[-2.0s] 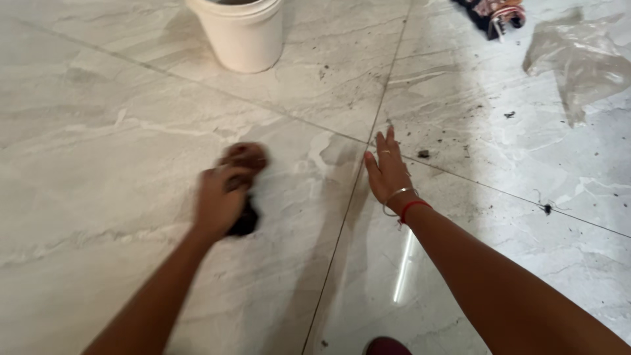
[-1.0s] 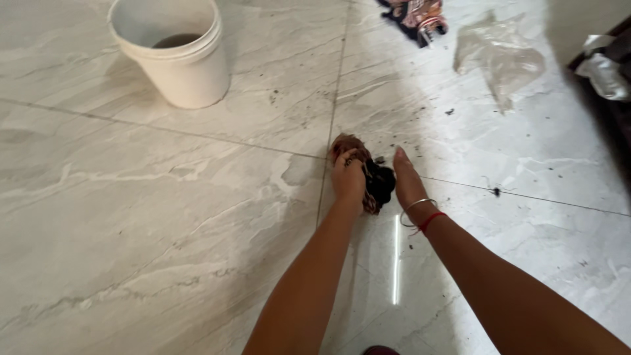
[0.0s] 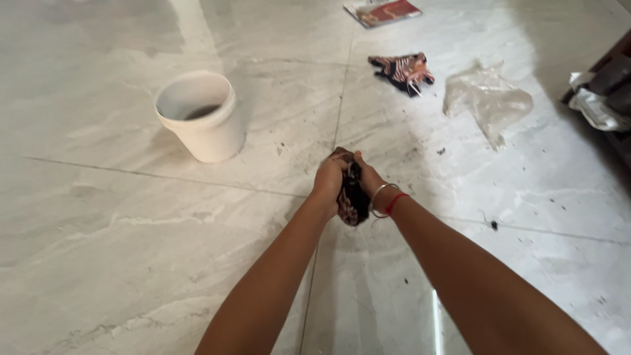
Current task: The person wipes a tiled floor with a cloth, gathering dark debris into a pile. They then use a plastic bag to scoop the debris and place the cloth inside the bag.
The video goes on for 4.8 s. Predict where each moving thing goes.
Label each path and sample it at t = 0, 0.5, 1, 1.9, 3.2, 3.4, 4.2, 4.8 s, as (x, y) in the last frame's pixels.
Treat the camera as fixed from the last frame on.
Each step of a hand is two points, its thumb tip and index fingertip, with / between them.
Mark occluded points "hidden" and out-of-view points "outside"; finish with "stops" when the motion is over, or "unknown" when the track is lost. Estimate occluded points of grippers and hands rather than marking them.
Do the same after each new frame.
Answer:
brown and black floral cloth: (350, 187) (271, 162) (226, 168) (286, 134) (265, 119) (329, 130) (290, 151) (392, 169)
left hand: (343, 162)/(350, 155) (270, 146)/(276, 139) (241, 169)/(233, 153) (289, 135)/(293, 114) (275, 120)/(272, 104) (337, 137)/(342, 125) (298, 159)/(297, 146) (387, 151)/(400, 150)
right hand: (360, 153)/(348, 168) (317, 165)/(325, 170) (333, 169)/(331, 143) (367, 167)/(371, 149) (350, 141)/(350, 126) (369, 148)/(373, 131) (393, 181)/(397, 156) (416, 168)/(418, 158)

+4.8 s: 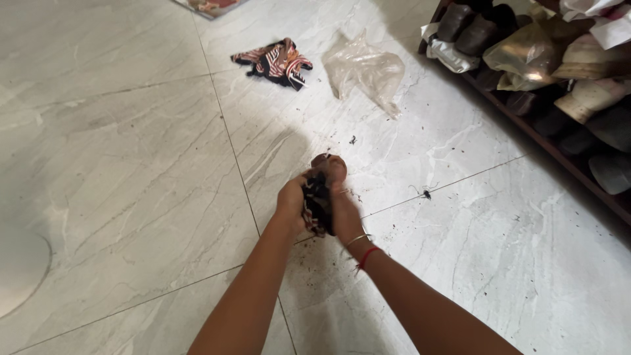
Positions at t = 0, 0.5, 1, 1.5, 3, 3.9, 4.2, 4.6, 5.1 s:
brown and black floral cloth: (320, 195) (323, 185) (262, 161) (172, 145) (168, 127) (89, 123) (189, 93) (303, 136) (220, 146)
left hand: (307, 179)/(320, 169) (309, 155)/(322, 158) (249, 130)/(252, 120) (157, 130)/(146, 115) (165, 122)/(157, 101) (117, 123)/(89, 103) (207, 104)/(203, 77) (307, 131)/(311, 115) (220, 158)/(221, 133)
right hand: (345, 186)/(340, 169) (330, 175)/(323, 174) (304, 163)/(306, 158) (261, 158)/(261, 149) (193, 110)/(189, 93) (212, 122)/(206, 109) (251, 121)/(247, 104) (330, 127)/(331, 111) (350, 145)/(342, 135)

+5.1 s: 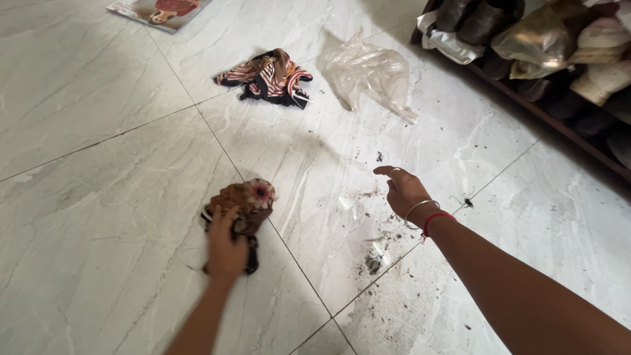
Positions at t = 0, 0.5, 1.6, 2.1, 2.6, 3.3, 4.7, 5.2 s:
brown and black floral cloth: (240, 219) (381, 196) (414, 178) (432, 182) (400, 149) (404, 167) outside outside
left hand: (243, 232)/(237, 203) (374, 194)/(384, 172) (422, 148)/(424, 149) (436, 145)/(440, 150) (405, 117)/(407, 121) (418, 129)/(426, 130) outside outside
right hand: (394, 185)/(377, 173) (412, 191)/(406, 185) (455, 188)/(446, 192) (452, 201)/(453, 204) (446, 251)/(448, 248) (440, 149)/(463, 134) outside outside

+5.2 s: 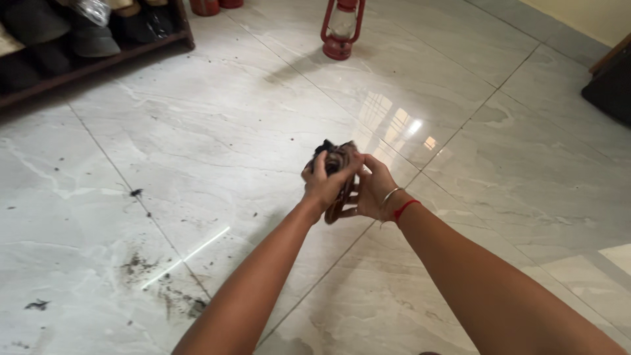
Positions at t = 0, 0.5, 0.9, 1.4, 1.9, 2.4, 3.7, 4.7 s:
brown and black floral cloth: (337, 176) (414, 215) (456, 250) (308, 181) (449, 284) (311, 225) (352, 234) (353, 184)
left hand: (354, 160)/(316, 149) (426, 227)/(416, 193) (456, 265)/(474, 249) (321, 188)/(316, 166) (445, 308)/(455, 283) (321, 241)/(315, 217) (348, 258)/(347, 226) (347, 186)/(347, 173)
right hand: (355, 155)/(344, 164) (453, 242)/(451, 235) (469, 291)/(466, 268) (457, 269)/(453, 240) (471, 305)/(473, 271) (437, 287)/(423, 252) (367, 247)/(377, 217) (383, 210)/(395, 198)

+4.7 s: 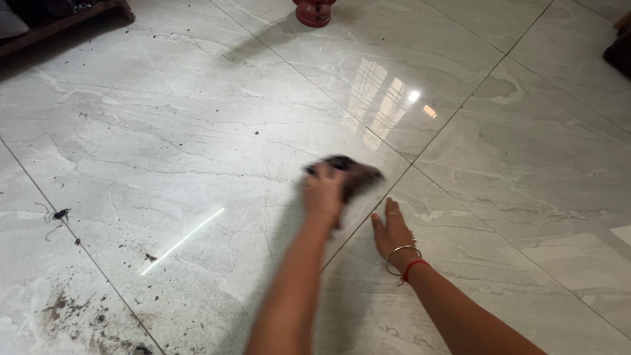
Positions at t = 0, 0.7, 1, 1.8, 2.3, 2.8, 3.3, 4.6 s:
brown and black floral cloth: (342, 184) (258, 154) (273, 151) (245, 136) (245, 209) (146, 229) (154, 301) outside
left hand: (335, 187)/(336, 171) (261, 160)/(244, 132) (277, 163)/(269, 134) (254, 148)/(240, 128) (240, 236)/(229, 208) (151, 270)/(139, 233) (133, 344)/(146, 291) outside
right hand: (376, 214)/(390, 198) (311, 164)/(326, 152) (326, 157)/(339, 143) (296, 123)/(300, 119) (262, 209)/(268, 212) (217, 220)/(218, 218) (178, 258)/(179, 247) (85, 247)/(91, 240)

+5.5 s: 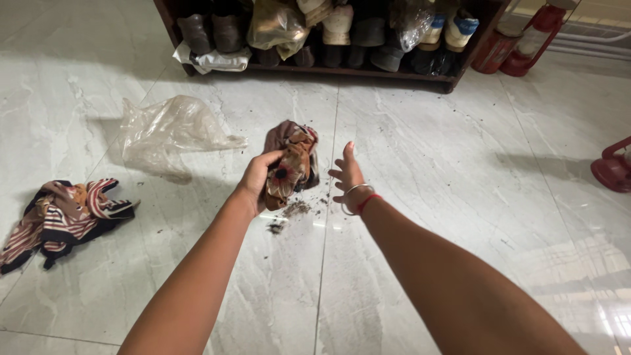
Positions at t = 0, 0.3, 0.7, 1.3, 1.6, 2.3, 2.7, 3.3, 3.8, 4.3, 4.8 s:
brown and black floral cloth: (291, 163) (339, 164) (375, 151) (431, 140) (466, 175) (408, 172) (524, 249) (389, 152) (547, 230) (481, 132) (449, 118)
left hand: (284, 153)/(300, 158) (332, 145)/(340, 156) (364, 143)/(337, 133) (457, 148)/(415, 123) (472, 180)/(456, 155) (417, 173)/(409, 169) (518, 242)/(521, 232) (399, 151)/(394, 146) (550, 224)/(553, 213) (483, 130)/(470, 126) (448, 123)/(442, 121)
right hand: (350, 142)/(338, 159) (362, 125)/(338, 150) (377, 134)/(363, 147) (481, 132)/(424, 150) (523, 175)/(489, 189) (548, 218)/(521, 225) (586, 220)/(553, 228) (567, 192)/(536, 201) (593, 217)/(572, 227) (538, 166)/(530, 166) (528, 149)/(532, 148)

